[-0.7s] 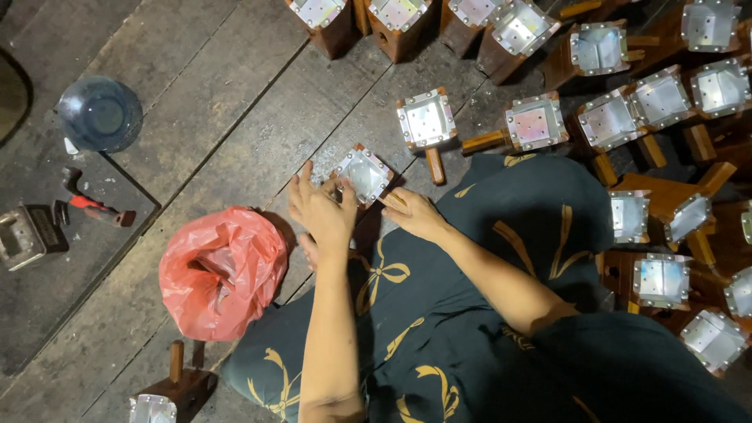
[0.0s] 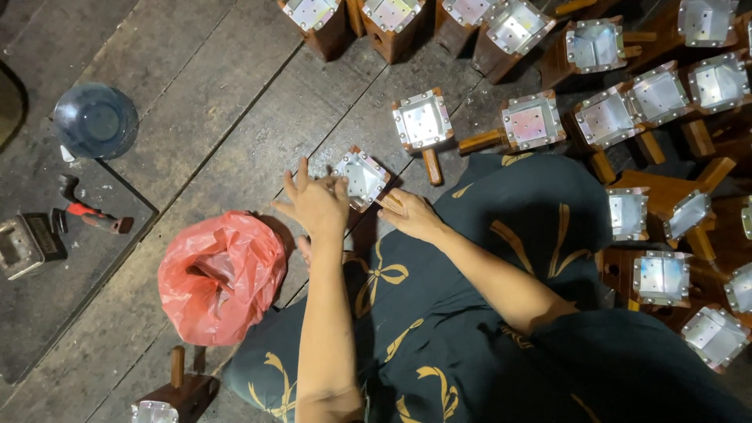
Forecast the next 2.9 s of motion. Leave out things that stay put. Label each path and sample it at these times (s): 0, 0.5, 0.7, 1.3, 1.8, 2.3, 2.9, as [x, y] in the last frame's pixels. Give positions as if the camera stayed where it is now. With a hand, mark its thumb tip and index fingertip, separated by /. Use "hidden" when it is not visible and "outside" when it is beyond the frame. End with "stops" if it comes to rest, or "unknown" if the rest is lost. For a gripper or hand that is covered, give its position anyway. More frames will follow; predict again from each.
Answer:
wooden mold with square metal top and handle: [361, 180] [361, 180] [361, 180] [361, 180] [361, 180] [375, 182] outside
left hand: [342, 184]/[338, 184] [342, 175]/[338, 174] [347, 174]/[348, 171] [352, 193]/[342, 176] [356, 247]/[343, 236] [349, 236]/[340, 227] [383, 234]/[367, 223]
right hand: [381, 213]/[379, 201] [382, 212]/[382, 200] [379, 213]/[380, 201] [380, 209]/[378, 197] [377, 188]/[397, 156] [400, 174]/[392, 166] outside

